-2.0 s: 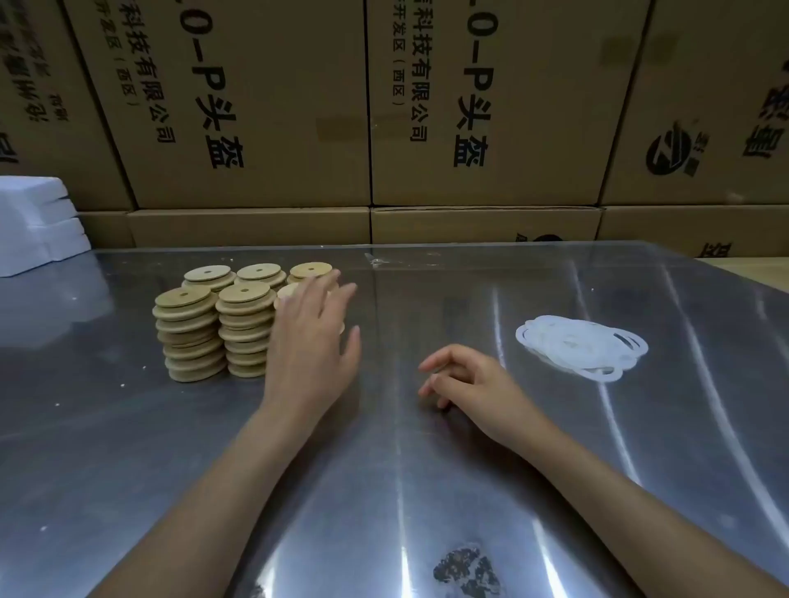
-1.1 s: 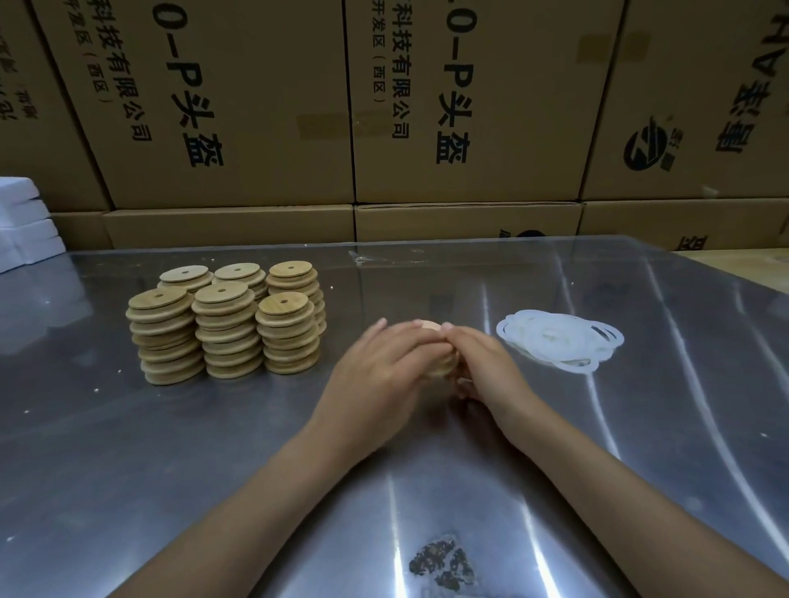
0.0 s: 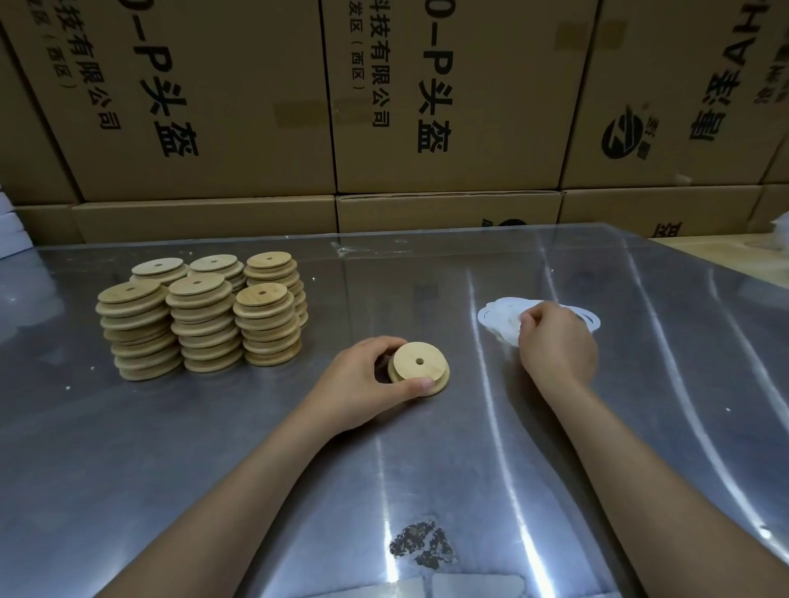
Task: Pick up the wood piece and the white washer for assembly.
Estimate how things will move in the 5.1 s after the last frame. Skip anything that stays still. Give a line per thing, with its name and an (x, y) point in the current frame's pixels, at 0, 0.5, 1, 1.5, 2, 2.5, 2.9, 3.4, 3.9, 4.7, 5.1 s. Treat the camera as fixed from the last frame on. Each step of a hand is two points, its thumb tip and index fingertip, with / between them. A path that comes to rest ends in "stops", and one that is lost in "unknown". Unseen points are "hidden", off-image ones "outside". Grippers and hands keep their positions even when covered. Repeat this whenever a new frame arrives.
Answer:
round wooden lid with hole: (419, 366) (412, 363) (412, 364) (403, 355) (414, 351) (409, 343) (409, 343) (407, 344) (407, 349) (403, 335) (389, 339)
white silicone ring washer: hidden (423, 346) (403, 331) (400, 339) (409, 362) (408, 348) (409, 349) (408, 350) (410, 347) (405, 340) (390, 338)
left hand: (432, 382)/(419, 348) (434, 380)/(412, 344) (433, 378)/(421, 344) (414, 357)/(413, 325) (406, 354)/(413, 327) (401, 339)/(393, 332) (398, 334)/(396, 333) (391, 334)/(391, 332) (398, 357)/(395, 328) (415, 358)/(397, 342) (413, 351)/(400, 340)
right hand: (537, 314)/(530, 324) (419, 325)/(418, 326) (417, 328)/(416, 325) (403, 366)/(401, 363) (404, 346)/(415, 328) (420, 324)/(420, 328) (424, 323)/(423, 330) (427, 326)/(421, 331) (425, 332)/(431, 338) (417, 321)/(420, 317) (407, 326)/(416, 328)

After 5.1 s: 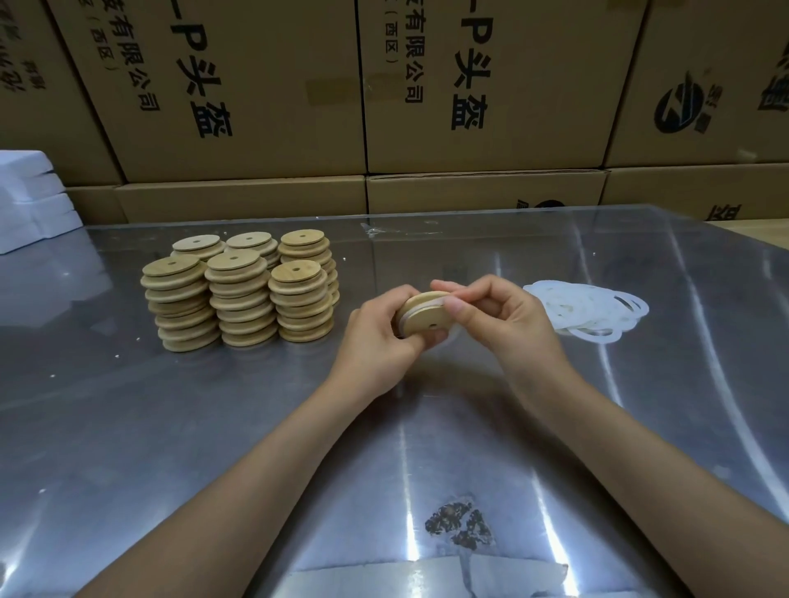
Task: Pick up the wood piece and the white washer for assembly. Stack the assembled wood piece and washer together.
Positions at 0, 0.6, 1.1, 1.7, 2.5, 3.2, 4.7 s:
round wooden lid with hole: (425, 317) (425, 325) (424, 318) (426, 318) (417, 309) (432, 332) (391, 277)
white silicone ring washer: (425, 317) (425, 324) (424, 317) (426, 317) (417, 311) (432, 336) (391, 280)
left hand: (449, 331)/(436, 320) (452, 336)/(422, 326) (452, 330)/(417, 322) (449, 331)/(426, 321) (437, 323)/(418, 312) (452, 359)/(426, 308) (329, 296)/(311, 252)
right hand: (444, 305)/(453, 307) (438, 312)/(443, 312) (442, 306)/(448, 305) (443, 307)/(446, 305) (439, 317)/(450, 313) (452, 313)/(457, 323) (408, 294)/(414, 280)

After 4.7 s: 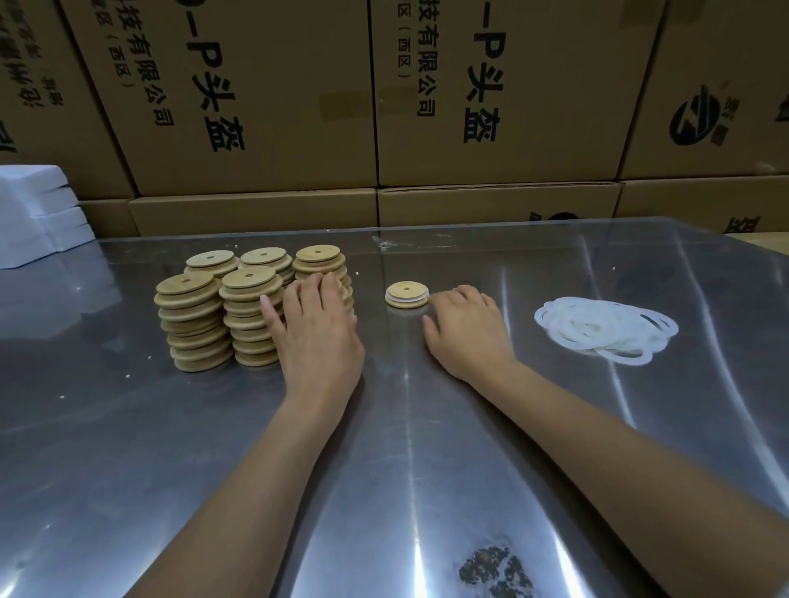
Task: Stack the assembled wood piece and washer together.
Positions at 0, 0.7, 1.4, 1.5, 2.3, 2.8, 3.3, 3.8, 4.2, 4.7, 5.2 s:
round wooden lid with hole: hidden (442, 350) (468, 372) (467, 373) (457, 367) (472, 361) (469, 346) (470, 348) (469, 348) (469, 343) (453, 349)
left hand: (346, 314)/(327, 269) (440, 355)/(458, 335) (486, 385)/(477, 357) (483, 379)/(476, 354) (474, 382)/(445, 315) (484, 385)/(467, 306) (450, 337)/(438, 326) (448, 329)/(446, 330) (437, 331)/(439, 334) (442, 340)/(440, 336) (457, 365)/(455, 345)
right hand: (426, 311)/(431, 297) (563, 330)/(574, 345) (576, 329)/(580, 347) (580, 328)/(578, 337) (455, 354)/(460, 357) (454, 350)/(460, 336) (465, 330)/(465, 314) (472, 321)/(481, 326) (479, 322)/(492, 332) (475, 322)/(484, 326) (456, 336)/(469, 336)

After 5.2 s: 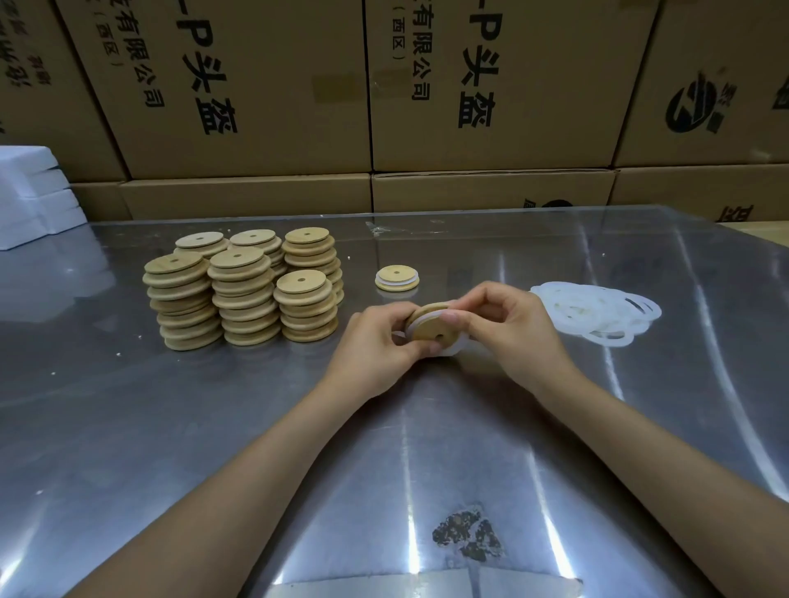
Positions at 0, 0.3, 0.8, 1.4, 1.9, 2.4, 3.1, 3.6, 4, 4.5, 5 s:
round wooden lid with hole: (434, 327) (435, 319) (427, 328) (425, 320) (422, 320) (417, 313) (413, 307) (412, 304) (417, 313) (423, 327) (410, 309)
white silicone ring washer: (436, 332) (438, 324) (429, 330) (426, 323) (426, 325) (419, 315) (416, 308) (415, 305) (419, 313) (423, 326) (410, 310)
left hand: (441, 345)/(440, 325) (441, 340)/(438, 321) (449, 339)/(425, 328) (457, 331)/(420, 324) (447, 333)/(422, 321) (440, 325)/(426, 307) (433, 313)/(423, 295) (429, 307)/(423, 290) (443, 323)/(425, 299) (452, 338)/(438, 310) (418, 282)/(409, 274)
right hand: (440, 316)/(451, 316) (447, 304)/(456, 307) (437, 320)/(442, 317) (439, 313)/(444, 310) (446, 302)/(447, 302) (449, 305)/(452, 309) (437, 313)/(446, 309) (442, 309)/(447, 315) (448, 300)/(448, 309) (443, 309)/(448, 312) (403, 335)/(416, 295)

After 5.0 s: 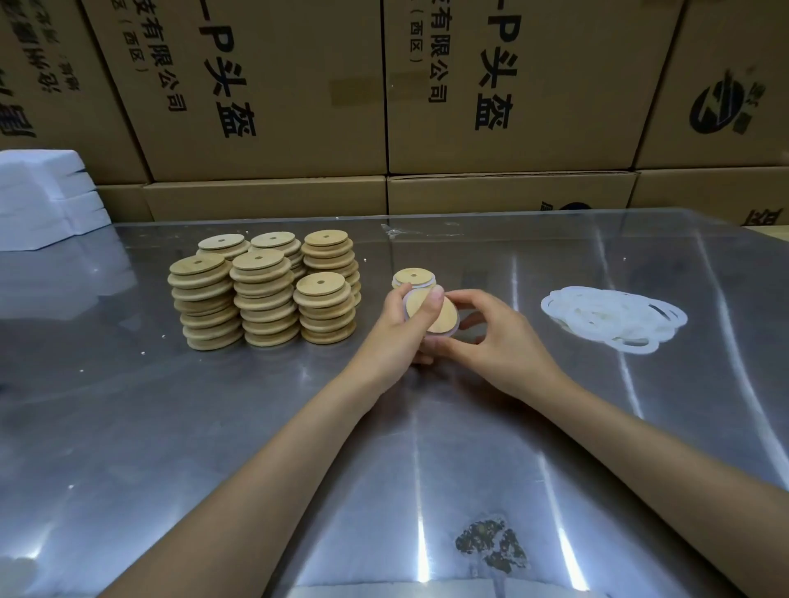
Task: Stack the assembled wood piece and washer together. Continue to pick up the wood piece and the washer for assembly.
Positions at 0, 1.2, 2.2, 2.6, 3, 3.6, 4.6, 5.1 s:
round wooden lid with hole: (432, 313) (413, 269) stops
white silicone ring washer: (432, 314) (413, 271) stops
round wooden lid with hole: (322, 287) (322, 287) (322, 287) (322, 287) (363, 299) (432, 319) (462, 358) (466, 358)
left hand: (438, 286)/(428, 278) (459, 338)/(458, 307) (458, 337)/(459, 307) (392, 304)/(382, 260) (332, 309)/(341, 290) (439, 319)/(449, 298) (422, 323)/(429, 326) (473, 341)/(455, 336)
right hand: (423, 339)/(435, 299) (415, 273)/(427, 254) (411, 280)/(420, 255) (432, 291)/(450, 265) (546, 324)/(545, 310) (579, 301)/(569, 319) (448, 328)/(455, 340) (461, 339)/(467, 345)

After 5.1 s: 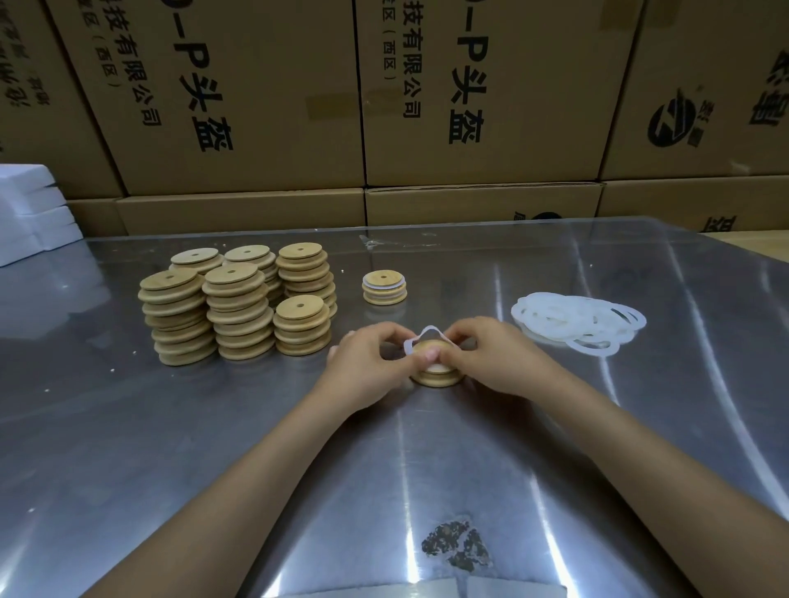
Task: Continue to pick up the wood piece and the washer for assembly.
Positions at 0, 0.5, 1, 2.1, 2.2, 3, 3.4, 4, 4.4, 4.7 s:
round wooden lid with hole: (436, 365) (429, 349) (422, 339) (424, 337) (422, 337) (422, 339) (420, 335) (414, 322) (404, 332) (407, 324)
white silicone ring washer: (433, 348) (428, 338) (425, 329) (424, 334) (423, 335) (424, 337) (421, 336) (415, 323) (406, 333) (410, 326)
left hand: (442, 349)/(427, 344) (430, 353)/(419, 320) (417, 328)/(411, 311) (412, 317)/(415, 313) (411, 319)/(414, 313) (411, 321)/(410, 317) (410, 325)/(400, 321) (410, 339)/(395, 326) (424, 351)/(419, 325) (437, 341)/(430, 310)
right hand: (432, 347)/(439, 353) (428, 336)/(436, 321) (430, 319)/(441, 321) (438, 310)/(441, 318) (438, 312)/(441, 320) (439, 315)/(443, 324) (435, 323)/(443, 327) (434, 310)/(442, 313) (419, 322)/(430, 324) (418, 312)/(425, 307)

